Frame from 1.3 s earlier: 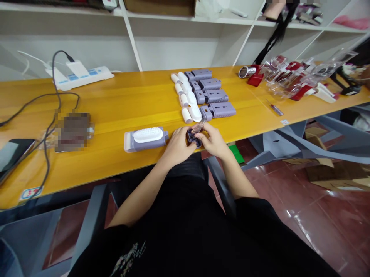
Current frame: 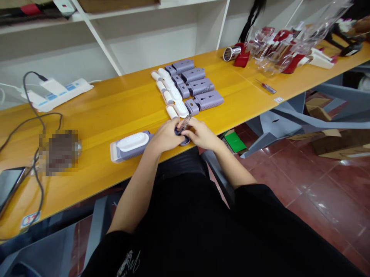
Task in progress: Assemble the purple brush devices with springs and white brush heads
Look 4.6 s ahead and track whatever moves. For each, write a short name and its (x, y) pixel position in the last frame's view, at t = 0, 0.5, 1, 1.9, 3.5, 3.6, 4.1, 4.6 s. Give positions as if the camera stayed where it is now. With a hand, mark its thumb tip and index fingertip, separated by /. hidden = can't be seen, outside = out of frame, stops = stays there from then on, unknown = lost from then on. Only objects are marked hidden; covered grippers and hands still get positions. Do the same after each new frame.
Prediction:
purple plastic brush housing: (182, 135) (181, 134) (182, 134) (183, 136) (180, 134) (180, 135) (171, 133) (173, 135)
left hand: (181, 136)/(184, 129) (181, 134)/(184, 129) (181, 134)/(183, 132) (181, 137)/(181, 134) (188, 147)/(185, 122) (188, 147)/(184, 125) (181, 146)/(166, 115) (176, 143)/(171, 124)
right hand: (181, 132)/(178, 130) (181, 131)/(175, 130) (181, 130)/(174, 129) (181, 131)/(177, 130) (179, 133)/(178, 131) (180, 134)/(178, 132) (176, 135)/(173, 129) (175, 136)/(177, 130)

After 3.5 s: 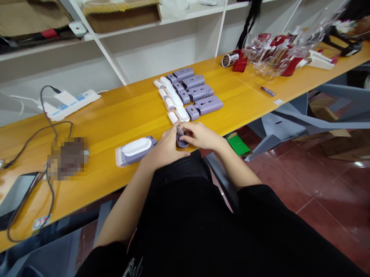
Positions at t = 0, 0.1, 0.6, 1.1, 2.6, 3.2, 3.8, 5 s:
purple plastic brush housing: (182, 138) (182, 140) (172, 138) (174, 140) (172, 141) (171, 142) (171, 143) (174, 144)
metal coil spring: (180, 129) (179, 130) (187, 132) (190, 132) (182, 153) (186, 140) (185, 144) (185, 143)
left hand: (190, 151)/(186, 127) (189, 151)/(185, 130) (182, 150)/(168, 121) (177, 148)/(173, 129) (172, 145)/(176, 132) (171, 145)/(176, 133) (173, 147)/(177, 133) (176, 151)/(178, 133)
right hand: (181, 138)/(180, 136) (181, 138)/(180, 137) (177, 140)/(175, 134) (176, 141)/(178, 135) (175, 146)/(176, 143) (175, 145)/(176, 141) (176, 146)/(176, 143) (178, 145)/(172, 138)

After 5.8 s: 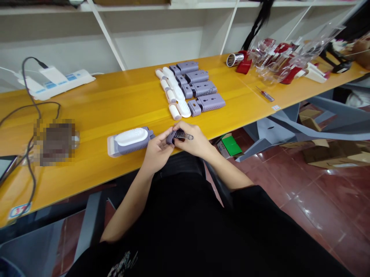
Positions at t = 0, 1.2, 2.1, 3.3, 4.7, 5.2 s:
purple plastic brush housing: (173, 137) (173, 137) (162, 147) (159, 139) (161, 142) (162, 142)
metal coil spring: (184, 135) (189, 138) (182, 154) (177, 153) stops
left hand: (177, 145)/(175, 127) (178, 145)/(171, 125) (144, 138)/(164, 134) (161, 143)/(152, 122) (170, 150)/(154, 127) (170, 150)/(156, 128)
right hand: (177, 139)/(173, 132) (174, 138)/(174, 132) (167, 151)/(157, 149) (165, 148)/(159, 148) (166, 150)/(168, 151) (167, 150)/(168, 153)

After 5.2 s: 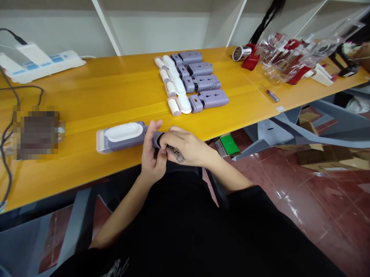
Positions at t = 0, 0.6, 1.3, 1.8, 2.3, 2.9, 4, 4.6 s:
purple plastic brush housing: (158, 140) (158, 139) (152, 141) (149, 145) (146, 145) (146, 147) (149, 146) (150, 145)
metal coil spring: (175, 152) (177, 156) (175, 157) (173, 154) (172, 156) (173, 157) (172, 163) (175, 153)
left hand: (167, 149)/(152, 124) (164, 146)/(148, 123) (155, 140)/(145, 129) (154, 143)/(145, 137) (151, 143)/(142, 139) (152, 146)/(142, 141) (154, 144)/(146, 142) (156, 151)/(146, 140)
right hand: (163, 149)/(164, 152) (167, 149)/(159, 149) (163, 156)/(155, 153) (161, 158)/(155, 153) (158, 158)/(153, 155) (157, 159)/(152, 157) (164, 155)/(150, 156) (162, 153)/(154, 149)

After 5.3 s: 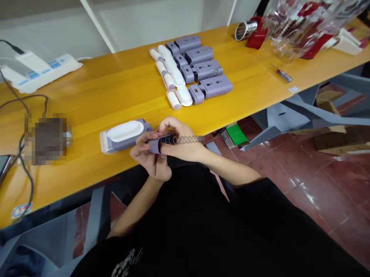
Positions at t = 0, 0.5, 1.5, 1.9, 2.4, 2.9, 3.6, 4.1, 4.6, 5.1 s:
purple plastic brush housing: (159, 145) (158, 144) (153, 144) (155, 144) (154, 145) (154, 145) (154, 140) (151, 140) (149, 140) (152, 147)
metal coil spring: (185, 139) (181, 142) (180, 141) (179, 140) (176, 141) (178, 144) (188, 149) (187, 147) (184, 133) (188, 125)
left hand: (167, 154)/(149, 147) (165, 154)/(148, 147) (159, 154)/(140, 144) (161, 154)/(145, 144) (160, 154)/(144, 147) (160, 155)/(142, 149) (153, 148)/(138, 141) (155, 141)/(138, 139) (152, 138)/(141, 136) (165, 139)/(164, 138)
right hand: (158, 147)/(160, 133) (159, 147)/(160, 135) (157, 144)/(158, 134) (156, 145)/(158, 135) (156, 145)/(157, 136) (157, 146)/(156, 137) (150, 151)/(154, 133) (154, 153)/(161, 140) (158, 144)/(161, 135) (163, 140)/(171, 126)

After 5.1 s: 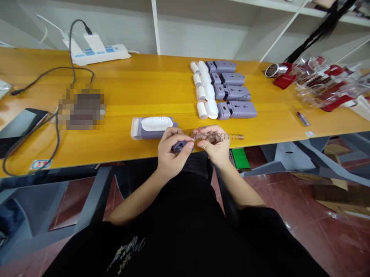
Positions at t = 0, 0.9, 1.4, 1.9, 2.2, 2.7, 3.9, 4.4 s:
purple plastic brush housing: (180, 146) (182, 152) (182, 155) (181, 152) (185, 152) (181, 141) stops
metal coil spring: (217, 136) (219, 136) (216, 140) (215, 135) (217, 140) (212, 147) (210, 150) (208, 149)
left hand: (194, 142)/(192, 141) (185, 137)/(184, 138) (187, 140)/(187, 142) (184, 137)/(182, 140) (185, 137)/(185, 139) (189, 148)/(174, 135) (190, 151)/(176, 139) (191, 151)/(177, 139)
right hand: (193, 143)/(199, 132) (198, 142)/(202, 132) (195, 144)/(200, 136) (201, 143)/(204, 135) (195, 143)/(198, 136) (190, 151)/(191, 142) (189, 150)/(186, 143) (190, 148)/(186, 143)

